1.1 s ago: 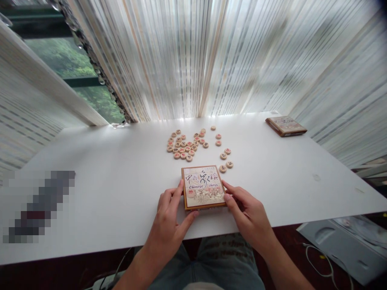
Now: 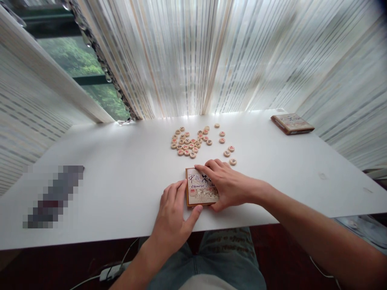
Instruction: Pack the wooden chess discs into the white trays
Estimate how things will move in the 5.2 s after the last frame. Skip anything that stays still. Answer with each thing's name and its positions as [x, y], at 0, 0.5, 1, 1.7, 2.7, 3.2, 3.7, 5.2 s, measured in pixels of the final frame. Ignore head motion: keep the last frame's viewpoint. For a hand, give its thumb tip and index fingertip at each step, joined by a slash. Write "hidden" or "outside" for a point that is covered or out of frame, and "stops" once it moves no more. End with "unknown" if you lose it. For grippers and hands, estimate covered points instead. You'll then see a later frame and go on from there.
printed Chinese chess box lid: [204, 187] [204, 191] [205, 196] [203, 184] [202, 190] [204, 182] [214, 177] [321, 151]
left hand: [197, 204]/[188, 182] [198, 174]/[189, 163] [194, 174]/[190, 172] [195, 168]/[187, 160] [192, 168]/[187, 164] [198, 172]/[185, 159] [211, 167]/[197, 153] [326, 168]/[304, 139]
right hand: [211, 208]/[195, 167] [215, 211]/[196, 171] [197, 169]/[200, 179] [200, 162]/[204, 161] [197, 166]/[200, 162] [201, 170]/[209, 154] [217, 170]/[226, 152] [326, 150]/[324, 137]

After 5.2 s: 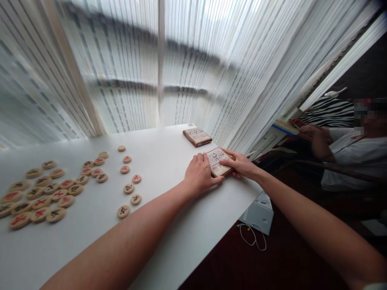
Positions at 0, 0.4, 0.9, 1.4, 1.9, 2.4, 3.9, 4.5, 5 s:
printed Chinese chess box lid: [197, 136] [197, 136] [197, 136] [197, 136] [197, 136] [197, 136] [178, 134] hidden hidden
left hand: [223, 178]/[206, 154] [223, 172]/[207, 151] [223, 172]/[206, 151] [224, 170]/[206, 150] [225, 179]/[203, 152] outside/[173, 243] outside outside/[40, 258] outside/[59, 257]
right hand: [220, 162]/[218, 149] [222, 158]/[223, 151] [224, 156]/[222, 151] [225, 154]/[222, 149] [225, 155]/[227, 149] [212, 176]/[210, 168] [175, 135]/[182, 127] outside outside

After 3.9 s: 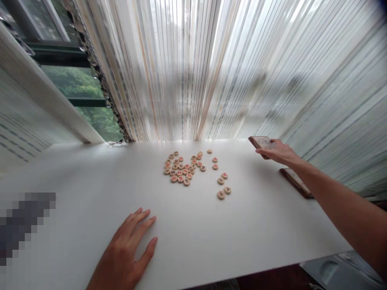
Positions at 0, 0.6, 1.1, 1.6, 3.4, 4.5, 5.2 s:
printed Chinese chess box lid: [262, 145] [193, 224] [193, 234] [222, 214] [275, 152] [271, 154] [271, 154]
empty white tray: hidden hidden hidden [186, 231] hidden [182, 238] [192, 225]
left hand: [153, 240]/[158, 219] [156, 208]/[194, 197] [173, 213]/[198, 201] [165, 217]/[189, 202] unknown
right hand: [255, 145]/[262, 138] [195, 258]/[189, 194] [195, 268]/[189, 203] [234, 210]/[212, 183] [274, 154]/[276, 150] [210, 172]/[207, 161] [195, 196]/[192, 203]

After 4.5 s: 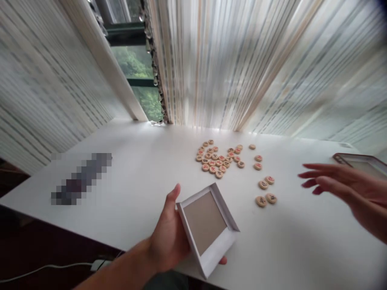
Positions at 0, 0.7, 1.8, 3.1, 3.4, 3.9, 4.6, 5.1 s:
empty white tray: [207, 226] [218, 216] [217, 219] stops
wooden chess disc with black character: [231, 151] [231, 151] [231, 151] [231, 151] [231, 151] [231, 151] [229, 149] [221, 160]
left hand: [183, 183]/[223, 205] [214, 190]/[212, 186] [201, 177]/[201, 183] [201, 177]/[202, 184] [201, 178]/[203, 183] [200, 179]/[203, 185] [201, 180]/[203, 186] [202, 177]/[204, 177]
right hand: [248, 167]/[245, 155] [227, 189]/[222, 195] [257, 177]/[253, 188] [260, 160]/[256, 161] [245, 138]/[243, 138] [236, 143]/[233, 143] [229, 148]/[228, 147] [218, 161]/[219, 159]

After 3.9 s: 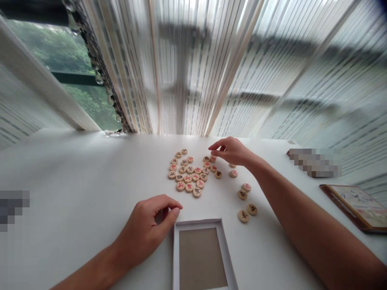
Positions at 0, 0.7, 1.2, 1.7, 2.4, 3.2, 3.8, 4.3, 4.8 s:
wooden chess disc with black character: [206, 159] [205, 160] [199, 183] [203, 210] [202, 215] [202, 216] [202, 213] stops
left hand: [177, 209]/[181, 214] [178, 209]/[182, 215] [179, 208]/[182, 203] [210, 217]/[210, 210] [204, 216]/[211, 210] [210, 222]/[209, 214] [208, 217]/[207, 207] [209, 222]/[203, 205] [205, 220]/[203, 205]
right hand: [212, 152]/[209, 152] [206, 159]/[204, 157] [196, 188]/[197, 180] [204, 221]/[199, 206] [204, 216]/[201, 207] [205, 218]/[203, 212] [206, 213]/[199, 200] [203, 222]/[200, 201] [201, 222]/[201, 203]

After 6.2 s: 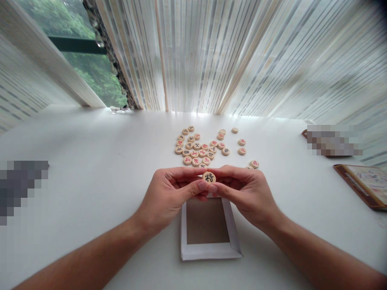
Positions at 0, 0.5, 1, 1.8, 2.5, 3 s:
left hand: [214, 182]/[212, 170] [215, 187]/[215, 174] [216, 185]/[211, 173] [217, 188]/[212, 178] [211, 179]/[212, 179] [216, 193]/[213, 176]
right hand: [207, 192]/[208, 173] [206, 197]/[211, 180] [206, 192]/[207, 173] [209, 183]/[206, 180] [206, 194]/[206, 174] [206, 189]/[209, 175]

